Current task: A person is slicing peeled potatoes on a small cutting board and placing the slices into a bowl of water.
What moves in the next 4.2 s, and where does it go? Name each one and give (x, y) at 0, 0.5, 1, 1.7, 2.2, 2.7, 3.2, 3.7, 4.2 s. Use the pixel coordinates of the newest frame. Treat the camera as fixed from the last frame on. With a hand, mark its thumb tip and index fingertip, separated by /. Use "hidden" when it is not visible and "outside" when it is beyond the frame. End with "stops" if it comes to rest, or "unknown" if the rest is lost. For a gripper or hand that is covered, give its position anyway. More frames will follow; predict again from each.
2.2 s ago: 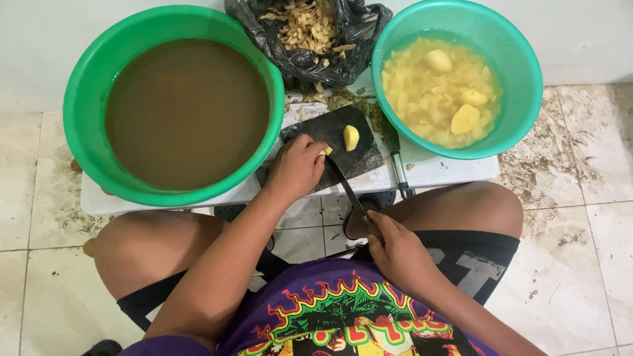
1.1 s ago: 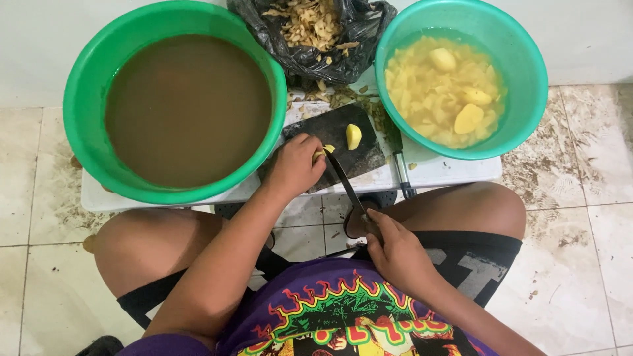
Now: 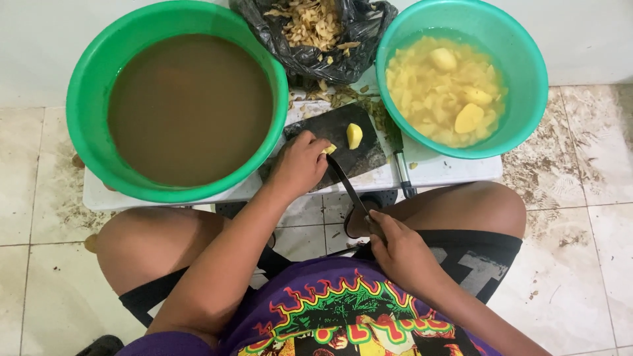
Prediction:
left hand: (322, 156)/(329, 146) (320, 156)/(317, 156) (321, 158)/(318, 154) (322, 158)/(324, 147) (323, 157)/(323, 150) (318, 158)/(315, 156) (317, 158)/(316, 157) (319, 158)/(320, 149) (320, 159)/(323, 147)
right hand: (373, 237)/(372, 211) (372, 238)/(372, 210) (364, 230)/(363, 204) (363, 227)/(362, 202) (362, 229)/(360, 203) (368, 236)/(369, 208) (371, 237)/(371, 208) (362, 228)/(359, 203) (366, 234)/(365, 208)

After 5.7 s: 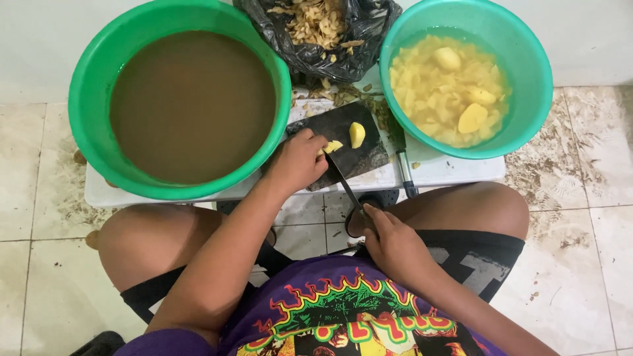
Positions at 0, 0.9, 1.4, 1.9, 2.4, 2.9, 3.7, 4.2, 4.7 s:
left hand: (322, 158)/(324, 148) (317, 157)/(314, 158) (318, 158)/(316, 158) (317, 157)/(314, 160) (318, 158)/(324, 146) (317, 158)/(317, 149) (317, 157)/(315, 159) (318, 158)/(316, 149) (317, 158)/(322, 147)

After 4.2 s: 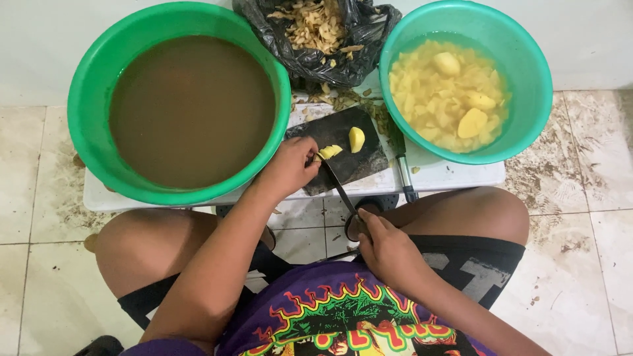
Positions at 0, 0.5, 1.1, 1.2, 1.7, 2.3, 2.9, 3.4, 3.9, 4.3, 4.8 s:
left hand: (317, 163)/(315, 154) (316, 163)/(321, 152) (315, 164)/(313, 165) (316, 164)/(314, 161) (315, 163)/(313, 167) (317, 164)/(318, 156) (317, 164)/(315, 156) (314, 165)/(310, 163) (311, 165)/(311, 166) (310, 165)/(310, 168) (311, 166)/(315, 155)

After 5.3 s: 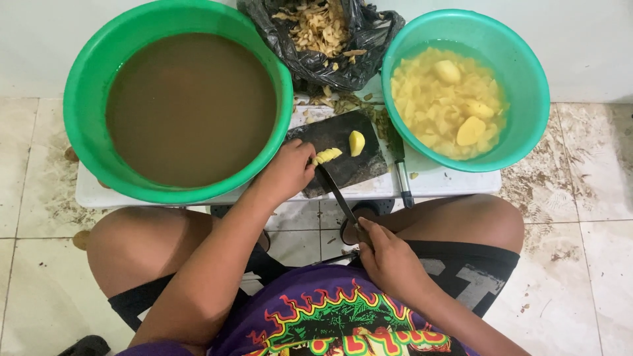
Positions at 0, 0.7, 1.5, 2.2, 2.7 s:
left hand: (310, 167)/(312, 160) (310, 167)/(309, 168) (311, 165)/(314, 160) (310, 166)/(309, 164) (308, 165)/(305, 171)

